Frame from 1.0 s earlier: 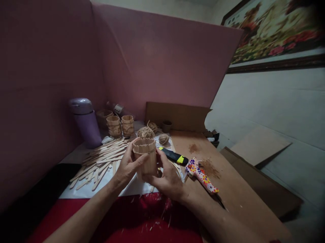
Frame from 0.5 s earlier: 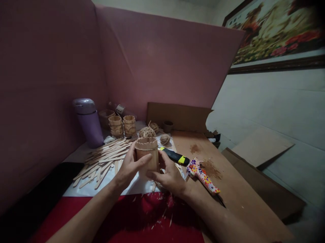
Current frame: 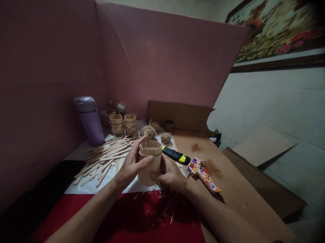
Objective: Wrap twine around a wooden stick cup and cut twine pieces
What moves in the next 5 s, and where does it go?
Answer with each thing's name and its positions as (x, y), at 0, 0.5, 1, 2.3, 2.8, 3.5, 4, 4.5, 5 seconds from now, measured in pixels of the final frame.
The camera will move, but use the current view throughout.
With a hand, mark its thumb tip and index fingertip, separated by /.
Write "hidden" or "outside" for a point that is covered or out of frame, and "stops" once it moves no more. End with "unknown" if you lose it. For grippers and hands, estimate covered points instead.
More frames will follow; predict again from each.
wooden stick cup with twine band: (150, 162) (131, 144) hidden (142, 143) (144, 146) (154, 151) (151, 174) (149, 177) (149, 176)
left hand: (152, 156)/(148, 137) (141, 143)/(123, 128) unknown
right hand: (149, 178)/(148, 153) (161, 151)/(161, 147) (161, 152)/(159, 152) (160, 154)/(161, 163) (160, 155)/(161, 164) (167, 150)/(165, 143) (161, 160)/(160, 164) (159, 164)/(163, 172) (159, 165)/(161, 172)

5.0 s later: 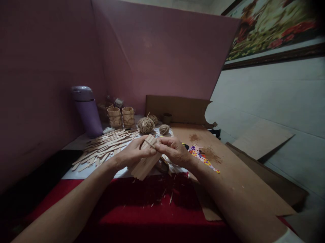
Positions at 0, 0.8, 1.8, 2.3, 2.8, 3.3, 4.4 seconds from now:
wooden stick cup with twine band: (146, 158) (147, 158) (147, 157) (147, 154) (148, 157) (151, 147) (145, 133)
left hand: (156, 150)/(155, 145) (153, 144)/(156, 143) (153, 143)/(158, 136) (152, 140)/(156, 132) (152, 141)/(157, 133) (159, 151)/(154, 128) (151, 141)/(140, 121)
right hand: (155, 145)/(158, 154) (156, 143)/(157, 146) (158, 140)/(157, 145) (158, 141)/(156, 143) (158, 140)/(156, 144) (157, 138)/(156, 143) (157, 156)/(156, 142)

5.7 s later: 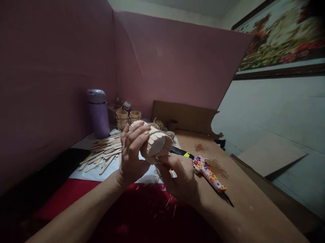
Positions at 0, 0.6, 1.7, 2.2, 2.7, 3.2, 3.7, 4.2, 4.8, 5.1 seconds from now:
wooden stick cup with twine band: (152, 142) (157, 161) (155, 170) (156, 167) (156, 163) (154, 165) (154, 163) stops
floral hot glue gun: (207, 172) (207, 172) (207, 172) (207, 172) (207, 172) (207, 172) (207, 172) (203, 166) (212, 162) (226, 158)
left hand: (158, 149)/(152, 135) (167, 156)/(160, 133) (158, 148)/(158, 151) (159, 147)/(159, 149) (161, 145)/(161, 147) (158, 146)/(158, 148) (155, 144)/(154, 147) (153, 141)/(152, 144) (154, 143)/(154, 145) (155, 143)/(154, 146)
right hand: (161, 166)/(158, 163) (168, 149)/(167, 153) (161, 149)/(162, 148) (163, 147)/(163, 147) (165, 145)/(165, 145) (165, 143)/(162, 146) (193, 136)/(192, 142) (200, 172)/(206, 164) (213, 164)/(208, 167) (230, 164)/(221, 161)

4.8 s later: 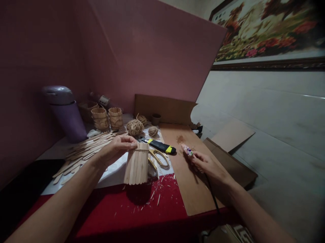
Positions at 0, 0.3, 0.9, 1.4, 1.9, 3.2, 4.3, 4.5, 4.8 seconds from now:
wooden stick cup with twine band: (137, 164) (137, 164) (138, 169) (142, 170) (144, 170) stops
floral hot glue gun: (189, 155) (199, 152) (184, 161) (172, 163) (170, 163) stops
left hand: (137, 146)/(137, 147) (138, 146)/(137, 148) (141, 149)/(141, 150) (145, 150)/(144, 150) (147, 151)/(145, 152) stops
right hand: (190, 156)/(187, 158) (202, 156)/(196, 154) (187, 160)/(173, 170) (173, 163)/(161, 169) (170, 165)/(157, 167) (169, 165)/(157, 168) stops

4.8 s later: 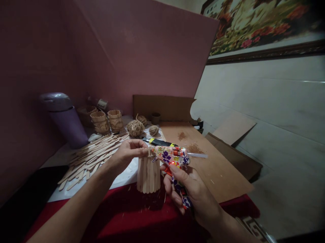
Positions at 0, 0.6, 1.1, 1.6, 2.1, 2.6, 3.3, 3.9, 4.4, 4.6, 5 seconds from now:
floral hot glue gun: (173, 162) (172, 164) (181, 162) (195, 146) (193, 153) stops
left hand: (150, 151)/(148, 153) (150, 151)/(148, 153) (147, 149)/(146, 152) (140, 147)/(140, 148) (146, 151)/(146, 153) (148, 153)/(147, 155) stops
right hand: (171, 163)/(162, 168) (170, 165)/(161, 171) (181, 164)/(168, 166) (190, 150)/(190, 152) (173, 148)/(168, 148) (152, 155)/(153, 156) stops

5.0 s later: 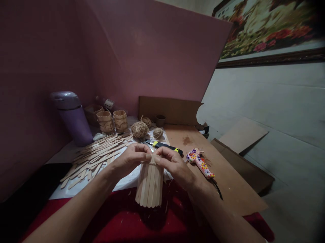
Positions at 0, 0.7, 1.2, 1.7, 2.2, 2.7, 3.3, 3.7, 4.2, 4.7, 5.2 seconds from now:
right hand: (155, 158)/(157, 161) (156, 160)/(157, 159) (160, 153)/(158, 159) (156, 152)/(157, 157) (162, 149)/(161, 154) (159, 160)/(157, 163) (166, 150)/(163, 154) (159, 159)/(159, 160) stops

